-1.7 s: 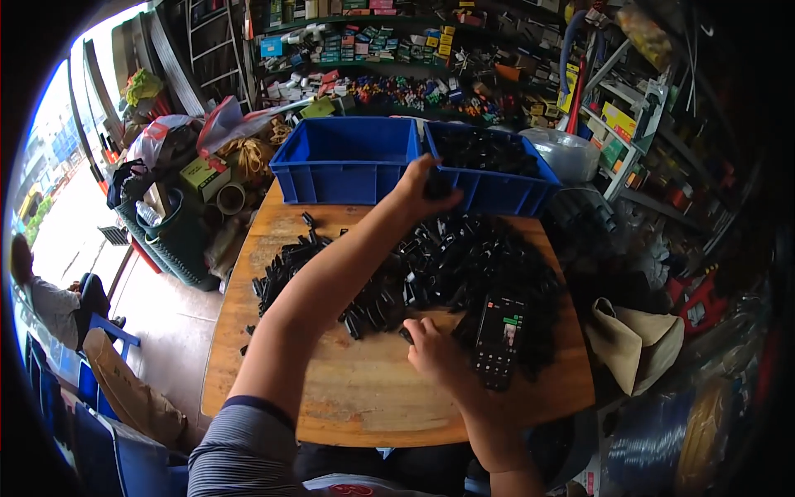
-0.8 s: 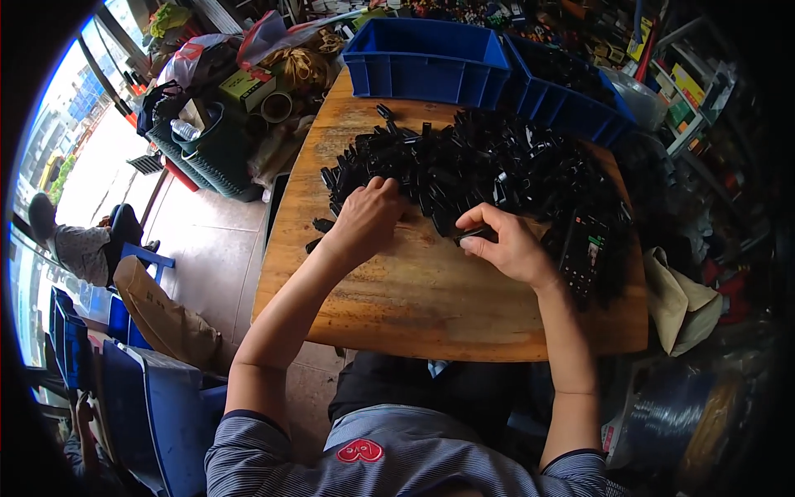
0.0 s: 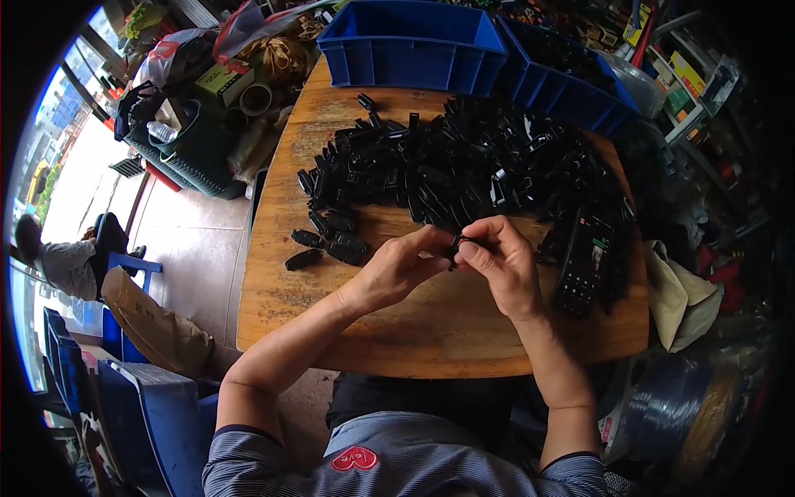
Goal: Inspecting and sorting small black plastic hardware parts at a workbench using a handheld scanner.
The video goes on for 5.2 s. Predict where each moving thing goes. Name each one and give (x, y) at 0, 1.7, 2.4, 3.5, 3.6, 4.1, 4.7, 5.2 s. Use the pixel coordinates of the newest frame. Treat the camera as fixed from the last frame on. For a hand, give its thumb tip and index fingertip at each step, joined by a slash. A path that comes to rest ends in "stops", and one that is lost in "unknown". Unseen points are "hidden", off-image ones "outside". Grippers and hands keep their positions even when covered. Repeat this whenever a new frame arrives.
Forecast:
black plastic clip: (465, 245) (447, 257) (396, 210) (412, 259) (408, 265) (407, 230) (383, 219) (391, 224)
black plastic clip: hidden hidden hidden (452, 248) (443, 255) (429, 230) (399, 214) hidden
left hand: (444, 265)/(450, 244) (450, 270)/(462, 234) (422, 224)/(419, 204) (445, 263)/(447, 237) (440, 268)/(444, 242) (440, 249)/(442, 227) (399, 227)/(405, 207) (432, 260)/(454, 242)
right hand: (463, 247)/(465, 233) (454, 240)/(451, 230) (486, 240)/(482, 219) (479, 246)/(466, 236) (469, 252)/(458, 242) (474, 220)/(476, 200) (508, 229)/(510, 221) (507, 239)/(503, 214)

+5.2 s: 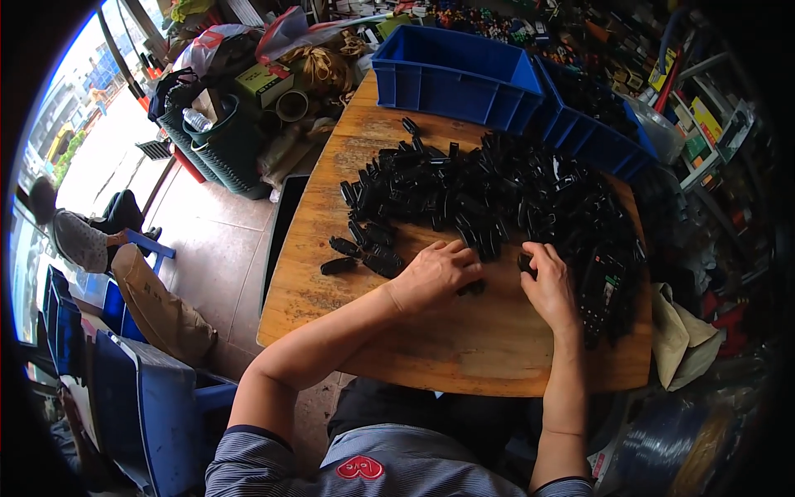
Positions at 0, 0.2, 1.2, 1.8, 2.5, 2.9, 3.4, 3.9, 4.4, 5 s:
black plastic clip: (427, 243) (429, 246) (436, 264) (438, 265) (446, 266) (473, 252) hidden hidden hidden hidden
black plastic clip: (472, 287) (454, 238) (465, 264) (468, 264) (472, 263) (492, 253) hidden hidden hidden hidden
small black plastic clip piece: (525, 263) (527, 256) (492, 257) (489, 269) (476, 286) (505, 248) hidden hidden hidden hidden
left hand: (458, 282)/(479, 267) (463, 263)/(461, 236) (463, 281)/(470, 253) (466, 282)/(475, 253) (475, 281)/(473, 267) (501, 279)/(502, 259) (584, 72)/(583, 70) (332, 258)/(336, 246) (384, 271)/(395, 249) (469, 291)/(478, 268)
right hand: (527, 270)/(526, 246) (527, 269)/(526, 246) (497, 276)/(496, 253) (502, 266)/(490, 267) (496, 267)/(475, 263) (503, 253)/(506, 244) (531, 258)/(535, 237) (520, 254)/(523, 240) (512, 251)/(523, 246) (501, 271)/(498, 264)

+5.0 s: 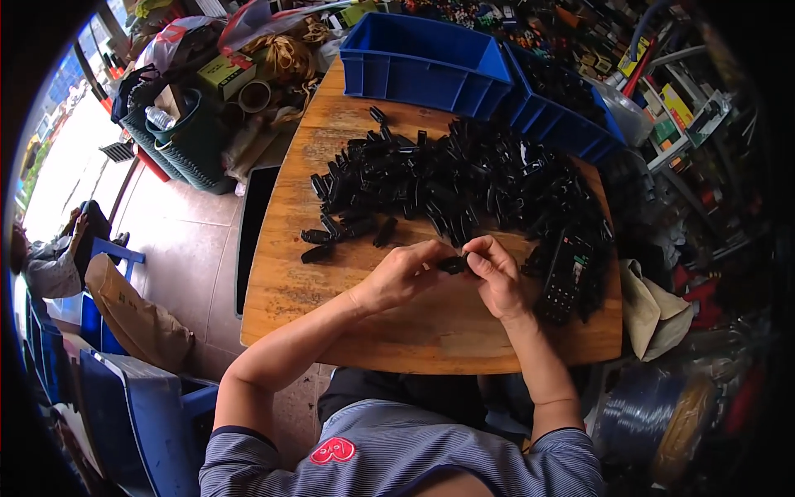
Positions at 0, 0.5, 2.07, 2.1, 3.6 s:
black plastic clip: (451, 263) (442, 260) hidden hidden (409, 265)
thin black plastic clip piece: hidden hidden (458, 276) (451, 282) (438, 286)
black plastic clip: (385, 231) (385, 231) (385, 231) (388, 233) (441, 268)
left hand: (444, 276)/(451, 254) (437, 274)/(443, 250) (389, 238)/(378, 223) (389, 240)/(381, 225) (436, 281)/(439, 266)
right hand: (474, 256)/(470, 248) (470, 257)/(463, 251) (469, 281)/(477, 271) (466, 284)/(473, 273) (454, 267)/(440, 261)

